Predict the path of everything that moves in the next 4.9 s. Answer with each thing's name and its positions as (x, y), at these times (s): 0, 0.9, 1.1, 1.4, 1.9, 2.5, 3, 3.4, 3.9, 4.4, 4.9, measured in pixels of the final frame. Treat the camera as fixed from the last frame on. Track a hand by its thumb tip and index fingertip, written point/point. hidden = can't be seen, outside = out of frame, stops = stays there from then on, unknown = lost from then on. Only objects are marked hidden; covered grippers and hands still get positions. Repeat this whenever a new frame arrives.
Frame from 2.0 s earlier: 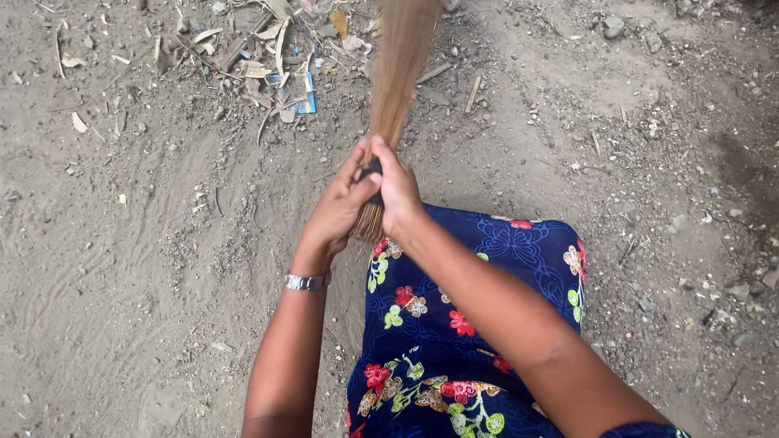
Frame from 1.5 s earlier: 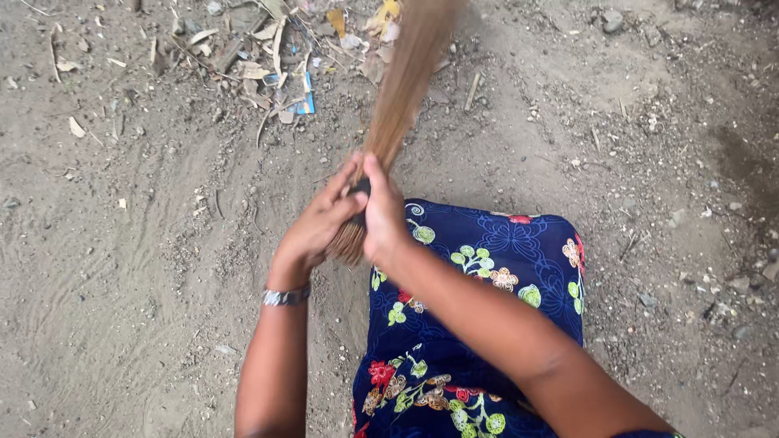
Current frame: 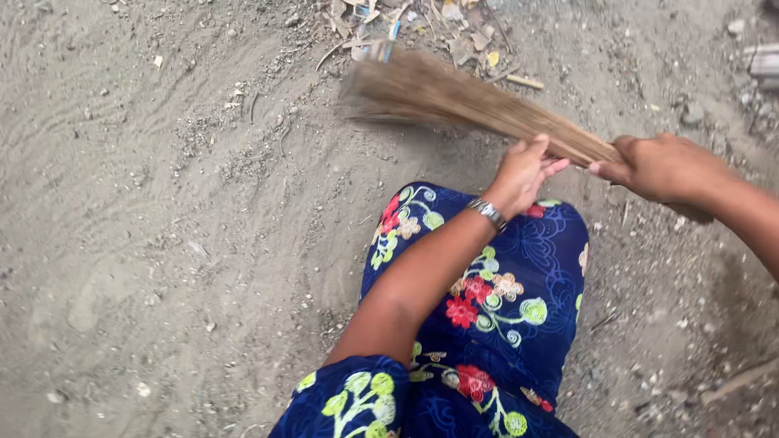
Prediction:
brown stick hand broom with black band: (517, 122) (561, 55) (495, 69) (377, 126) (426, 80) (338, 100) (337, 77) (311, 56) (393, 138) (510, 113) (594, 41)
left hand: (544, 136)/(555, 139) (549, 55)/(545, 50) (492, 87)/(472, 68) (431, 134)/(437, 134) (439, 99)/(410, 92) (349, 112)/(327, 114) (343, 108)/(324, 94) (318, 84)/(303, 74) (430, 153)/(459, 144) (536, 126)/(551, 124) (614, 52)/(627, 48)
right hand: (590, 168)/(623, 167) (571, 82)/(575, 101) (504, 101)/(499, 117) (454, 157)/(462, 157) (452, 107)/(450, 119) (366, 120)/(372, 128) (347, 109)/(343, 110) (312, 57)/(311, 70) (472, 155)/(471, 139) (589, 140)/(578, 138) (696, 63)/(687, 36)

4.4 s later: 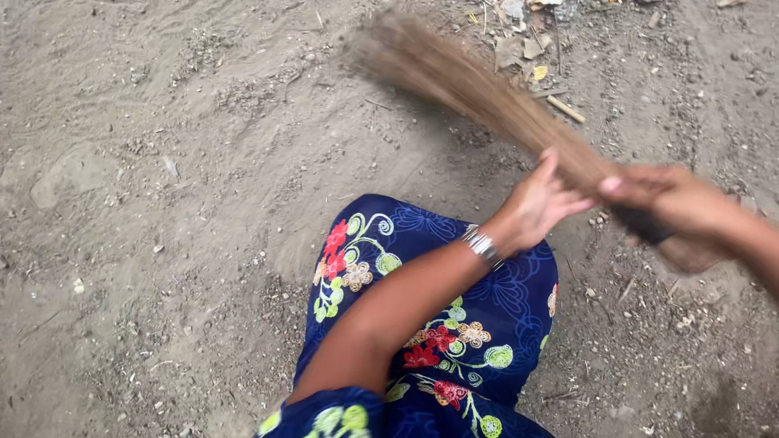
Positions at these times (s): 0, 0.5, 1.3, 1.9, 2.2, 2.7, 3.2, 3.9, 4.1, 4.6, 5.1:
brown stick hand broom with black band: (529, 128) (655, 76) (682, 78) (661, 51) (501, 65) (380, 23) outside outside outside outside outside
left hand: (552, 151)/(573, 158) (673, 90)/(692, 96) outside (658, 50)/(628, 75) (443, 28)/(457, 37) (263, 8)/outside outside outside outside outside (468, 52)/(469, 21)
right hand: (605, 186)/(597, 182) (771, 140)/(771, 107) outside (639, 77)/(603, 72) (418, 58)/(399, 47) outside outside outside outside outside (512, 5)/(508, 22)

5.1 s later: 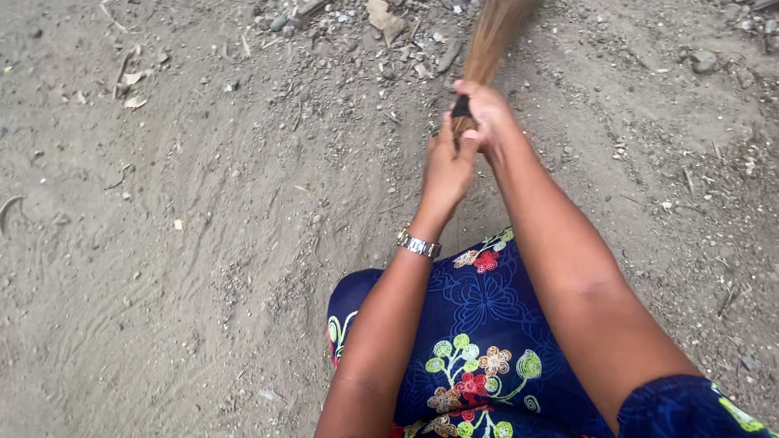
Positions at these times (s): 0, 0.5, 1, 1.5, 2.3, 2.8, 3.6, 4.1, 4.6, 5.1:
brown stick hand broom with black band: (484, 51) (502, 45) (504, 47) (461, 59) (211, 141) (306, 83) (308, 78) (59, 276) (160, 90) (204, 61)
left hand: (474, 132)/(447, 112) (486, 138)/(466, 123) (476, 128)/(460, 122) (469, 111)/(496, 103) (248, 165)/(261, 155) (320, 130)/(317, 118) (328, 110)/(321, 103) (124, 276)/(132, 279) (195, 143)/(195, 130) (222, 133)/(227, 120)
right hand: (458, 78)/(460, 88) (487, 66)/(487, 75) (499, 76)/(499, 83) (475, 88)/(447, 102) (241, 153)/(250, 160) (337, 111)/(327, 125) (348, 101)/(333, 107) (116, 242)/(132, 247) (216, 101)/(210, 123) (236, 59)/(225, 77)

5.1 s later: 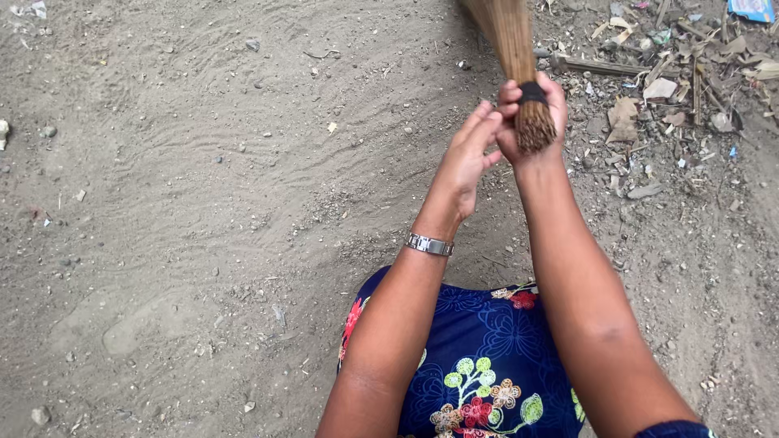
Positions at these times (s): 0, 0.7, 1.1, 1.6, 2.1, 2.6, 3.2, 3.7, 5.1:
brown stick hand broom with black band: (515, 49) (610, 106) (596, 64) (583, 19) outside (446, 150) (517, 148) (706, 182) (649, 218)
left hand: (493, 117)/(483, 103) (580, 157)/(563, 144) (578, 156)/(575, 147) (554, 141)/(564, 140) (526, 128)/(537, 139) (587, 173)/(597, 177) (568, 187)/(572, 194) (598, 211)/(595, 216) (642, 258)/(650, 264)
right hand: (540, 69)/(515, 72) (605, 157)/(576, 149) (599, 93)/(580, 100) (583, 46)/(560, 53) outside/(585, 5) (552, 225)/(562, 222) (581, 240)/(600, 214) (723, 265)/(747, 246) (716, 298)/(754, 290)

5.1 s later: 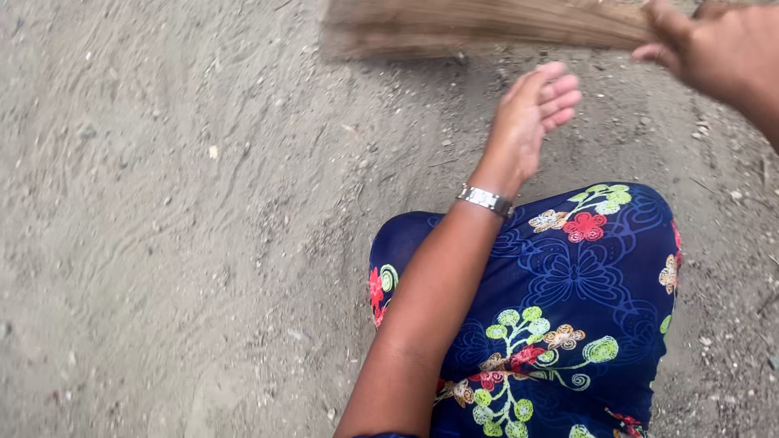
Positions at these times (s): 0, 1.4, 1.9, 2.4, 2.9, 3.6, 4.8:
brown stick hand broom with black band: (536, 24) (685, 10) (689, 23) (586, 8) hidden hidden outside
left hand: (544, 72)/(558, 71) (546, 117)/(546, 129) (494, 107)/(504, 111) (580, 67)/(573, 58) (602, 56)/(603, 59) (578, 67)/(581, 79) (581, 35)/(590, 42)
right hand: (640, 57)/(670, 21) outside outside (716, 64)/(734, 22) outside outside outside

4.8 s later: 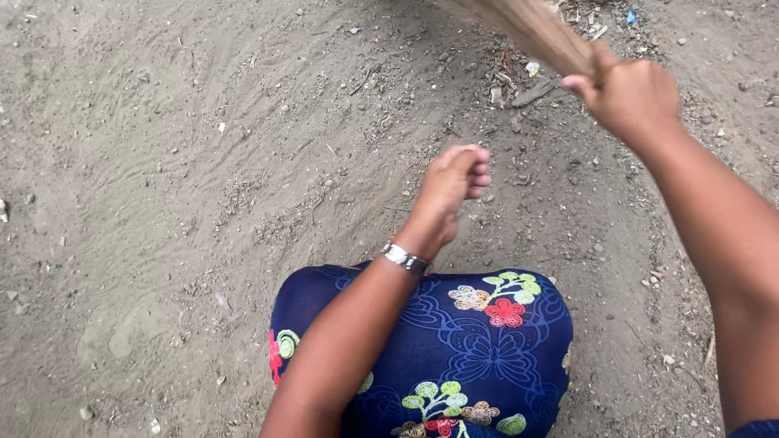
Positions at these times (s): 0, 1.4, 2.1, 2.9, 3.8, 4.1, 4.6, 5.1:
brown stick hand broom with black band: (548, 36) (469, 65) (679, 110) hidden (480, 88) (441, 33) (513, 39) (540, 29)
left hand: (478, 151)/(488, 159) (503, 137)/(516, 146) (536, 173)/(545, 184) (539, 175)/(546, 187) (382, 76)/(416, 94) (366, 54)/(394, 58) (459, 97)/(462, 62) (493, 97)/(485, 57)
right hand: (563, 84)/(594, 65) (543, 120)/(568, 89) (769, 111)/outside (754, 76)/outside (423, 99)/(410, 106) (404, 52)/(394, 63) (478, 52)/(463, 63) (521, 40)/(507, 57)

